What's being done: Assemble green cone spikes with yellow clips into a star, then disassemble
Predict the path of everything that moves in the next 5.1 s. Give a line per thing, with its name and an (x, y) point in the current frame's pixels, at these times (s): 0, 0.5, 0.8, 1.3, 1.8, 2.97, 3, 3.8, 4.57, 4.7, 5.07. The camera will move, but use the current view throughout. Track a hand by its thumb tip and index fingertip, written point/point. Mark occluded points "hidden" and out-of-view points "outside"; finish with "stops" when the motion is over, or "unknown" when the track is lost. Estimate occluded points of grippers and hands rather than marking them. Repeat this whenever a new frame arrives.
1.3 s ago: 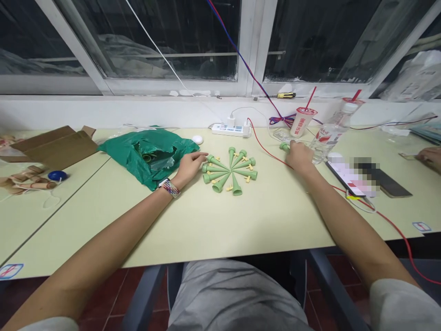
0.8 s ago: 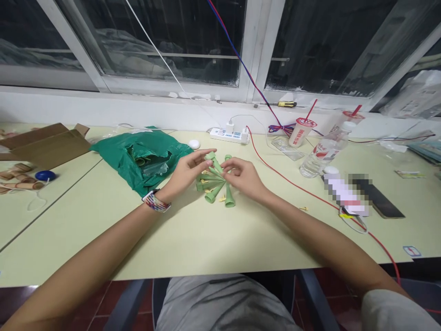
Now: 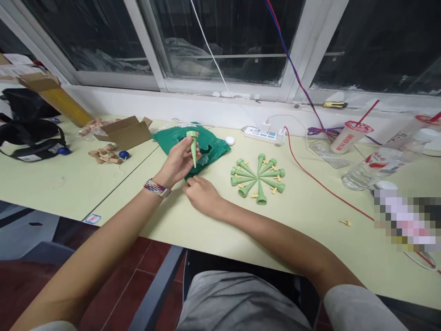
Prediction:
green cone spike: (194, 146) (222, 144) (243, 160) (249, 176) (252, 182) (254, 183) (254, 183) (256, 184) (259, 187) (258, 186) (244, 184)
small yellow clip: hidden (219, 186) (255, 161) (252, 172) (254, 173) (256, 176) (255, 176) (255, 176) (259, 178) (259, 178) (248, 173)
small yellow pin: (345, 222) (345, 222) (345, 222) (345, 222) (345, 222) (345, 222) (345, 222) (345, 222) (345, 222) (345, 222) (320, 210)
left hand: (193, 134)/(197, 137) (225, 147)/(225, 136) (246, 163)/(240, 154) (251, 176)/(245, 162) (252, 176)/(244, 169) (250, 179)/(243, 168) (250, 179)/(243, 168) (249, 177)/(246, 165) (255, 182)/(252, 170) (256, 184)/(252, 170) (247, 177)/(241, 164)
right hand: (191, 190)/(188, 196) (216, 188)/(215, 188) (253, 165)/(256, 160) (252, 172)/(251, 172) (254, 174)/(253, 175) (251, 178)/(254, 175) (251, 179)/(254, 175) (251, 179)/(256, 176) (255, 182)/(258, 181) (252, 183)/(258, 180) (318, 199)/(314, 196)

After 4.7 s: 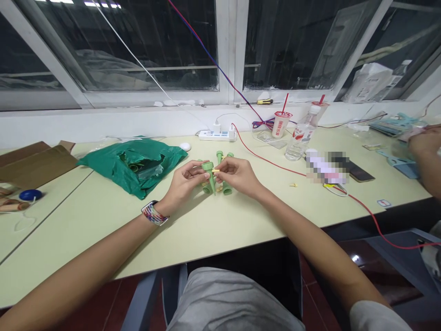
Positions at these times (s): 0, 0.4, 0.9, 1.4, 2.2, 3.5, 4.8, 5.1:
green cone spike: (209, 173) (198, 174) (196, 172) (195, 171) (199, 174) (201, 174) (201, 176) (202, 178)
small yellow clip: (216, 171) (205, 170) (201, 167) (200, 169) (204, 172) (207, 175) stops
small yellow pin: (294, 185) (274, 182) (243, 177) (206, 171) (209, 173) (210, 175) hidden hidden
left hand: (214, 176)/(209, 166) (203, 173)/(197, 164) (203, 169)/(195, 161) (202, 169)/(197, 162) (205, 175)/(199, 165) (209, 179)/(208, 174) (210, 178)/(209, 176) (210, 179)/(209, 178)
right hand: (210, 177)/(216, 174) (271, 176)/(268, 174) (286, 181)/(285, 184) (207, 171)/(202, 172) (215, 173)/(211, 176) (212, 171)/(207, 174) (210, 172)/(215, 184) (209, 174)/(214, 183)

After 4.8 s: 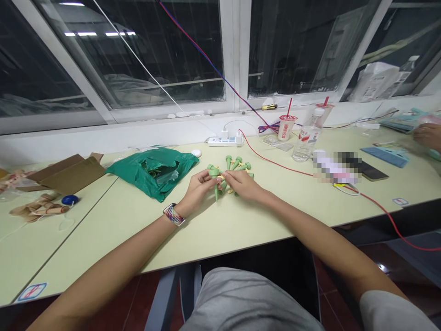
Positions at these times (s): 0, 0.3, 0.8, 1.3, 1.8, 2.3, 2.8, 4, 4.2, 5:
green cone spike: (215, 178) (216, 180) (215, 179) (216, 178) (217, 174) (207, 156) (216, 162) (219, 165) stops
green cone spike: (237, 195) (237, 195) (237, 195) (237, 195) (237, 195) (237, 195) (238, 190) (240, 185) stops
small yellow clip: (232, 198) (232, 198) (232, 198) (232, 198) (232, 198) (232, 198) (234, 196) (237, 189) stops
left hand: (223, 179)/(222, 178) (223, 180)/(222, 180) (223, 180)/(222, 178) (226, 181)/(221, 177) (224, 179)/(218, 166) (209, 148)/(203, 150) (215, 154)/(211, 156) (216, 161)/(215, 163) (216, 161)/(215, 164) (208, 159)/(209, 162)
right hand: (223, 174)/(228, 186) (222, 176)/(226, 184) (222, 179)/(227, 182) (223, 175)/(231, 185) (223, 170)/(229, 182) (236, 188)/(234, 189) (240, 199)/(237, 197) (243, 191)/(240, 187) (244, 190)/(240, 186) (253, 176)/(250, 174)

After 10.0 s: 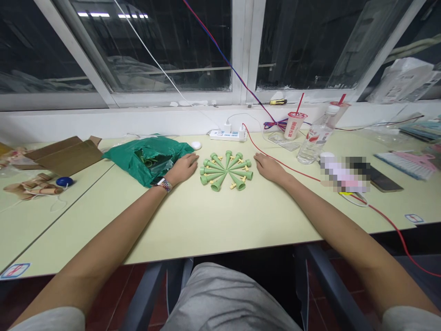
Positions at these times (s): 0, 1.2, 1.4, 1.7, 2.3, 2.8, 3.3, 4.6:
green cone spike: (218, 183) (218, 183) (218, 183) (218, 183) (218, 183) (222, 177) (222, 175) (233, 175)
left hand: (198, 162)/(201, 158) (220, 181)/(227, 169) (226, 184)/(231, 171) (233, 175)/(235, 167) (209, 175)/(218, 170) (215, 180)/(219, 178) (217, 175)/(220, 173) (229, 174)/(227, 176)
right hand: (258, 162)/(252, 158) (232, 183)/(227, 170) (233, 183)/(228, 172) (238, 177)/(233, 168) (235, 177)/(228, 171) (232, 182)/(225, 175) (229, 178)/(219, 169) (228, 177)/(227, 164)

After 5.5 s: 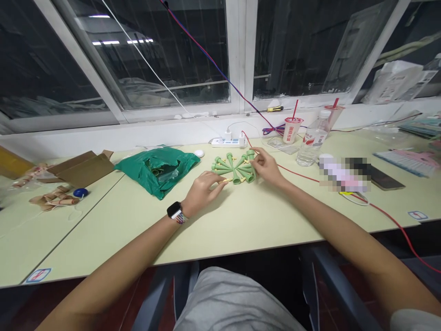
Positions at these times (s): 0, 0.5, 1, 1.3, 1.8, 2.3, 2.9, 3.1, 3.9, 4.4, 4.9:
green cone spike: (252, 158) (277, 155) (279, 156) (280, 156) (282, 158) (282, 158) (282, 158) (282, 158) hidden hidden hidden
green cone spike: (236, 177) (236, 177) (236, 177) (236, 177) (236, 179) (232, 180) (230, 175) (231, 174) (258, 154) (274, 158) (277, 157)
small yellow clip: hidden hidden hidden hidden hidden (227, 181) (225, 180) (225, 179) (228, 187) (232, 192) (233, 198)
small yellow clip: (225, 182) (228, 193) (227, 195) (227, 195) (227, 196) (227, 196) (227, 196) (227, 196) (227, 196) hidden hidden
left hand: (229, 183)/(228, 185) (233, 195)/(232, 197) (231, 195)/(230, 197) (231, 195)/(230, 197) (227, 185)/(229, 183) (228, 184)/(230, 180) (228, 181)/(226, 183) (229, 180)/(226, 183) (232, 186)/(230, 191) (234, 192)/(237, 192) (236, 200)/(237, 199)
right hand: (250, 162)/(248, 151) (282, 157)/(281, 155) (287, 160)/(285, 155) (264, 159)/(260, 158) (239, 180)/(236, 182) (234, 182)/(226, 179) (233, 182)/(226, 170) (232, 181)/(226, 170) (259, 159)/(256, 147) (278, 160)/(277, 159) (282, 159)/(282, 157)

